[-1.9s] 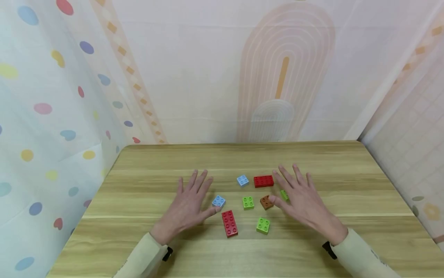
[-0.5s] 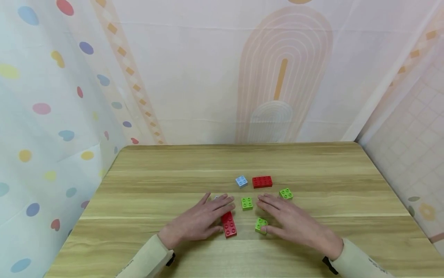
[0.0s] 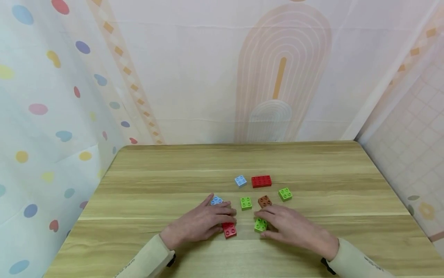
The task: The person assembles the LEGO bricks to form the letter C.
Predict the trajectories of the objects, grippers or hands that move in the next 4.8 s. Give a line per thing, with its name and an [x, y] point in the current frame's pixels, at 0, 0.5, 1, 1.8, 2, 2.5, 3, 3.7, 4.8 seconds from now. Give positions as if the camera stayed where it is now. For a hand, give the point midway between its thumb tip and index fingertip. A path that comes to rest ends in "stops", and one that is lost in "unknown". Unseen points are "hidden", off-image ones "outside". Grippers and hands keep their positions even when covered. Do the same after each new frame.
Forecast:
long red brick: [229, 228] [234, 226] [243, 227] stops
left hand: [220, 224] [224, 225] [233, 226] [235, 227] [236, 227] [237, 227] [237, 228] [232, 227] [231, 228]

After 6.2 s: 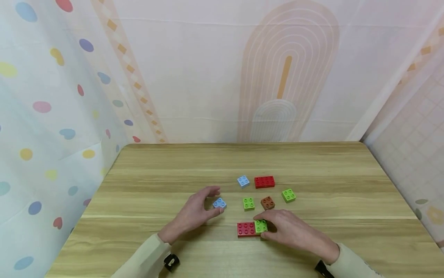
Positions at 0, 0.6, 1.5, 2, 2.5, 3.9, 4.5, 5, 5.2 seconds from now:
light blue square brick: [219, 204] [219, 204] [221, 205] [224, 208] [228, 213] [237, 227] stops
left hand: [212, 198] [210, 204] [211, 204] [214, 208] [219, 213] [229, 226] stops

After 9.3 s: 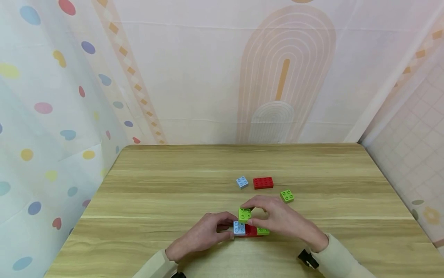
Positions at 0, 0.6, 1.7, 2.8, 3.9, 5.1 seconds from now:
lime green square brick: [245, 215] [243, 219] [240, 225] [239, 226] [241, 223] [242, 221]
right hand: [233, 214] [231, 218] [229, 224] [228, 226] [253, 200] [261, 198]

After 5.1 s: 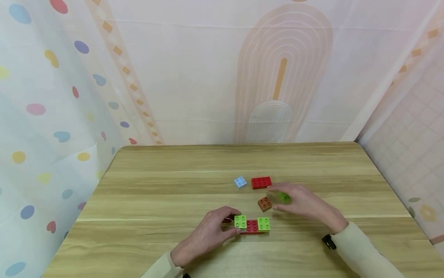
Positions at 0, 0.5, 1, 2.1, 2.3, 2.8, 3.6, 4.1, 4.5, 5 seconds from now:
brown square brick: [264, 204] [264, 204] [264, 204] [264, 200] [264, 201] [261, 203] [253, 209] [248, 213] [246, 215] [243, 217]
right hand: [260, 198] [253, 203] [253, 204] [253, 200] [252, 199] [250, 203] [242, 211] [237, 214] [234, 216] [232, 218]

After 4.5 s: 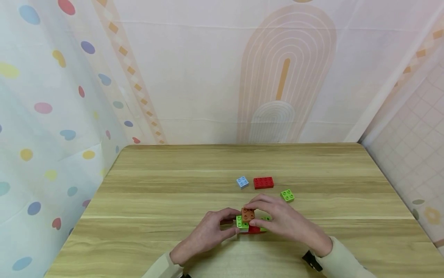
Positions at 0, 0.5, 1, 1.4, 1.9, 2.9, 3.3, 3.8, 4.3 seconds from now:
right hand: [236, 215] [234, 217] [232, 219] [231, 219] [232, 220] [235, 214] [241, 195] [237, 186] [232, 182]

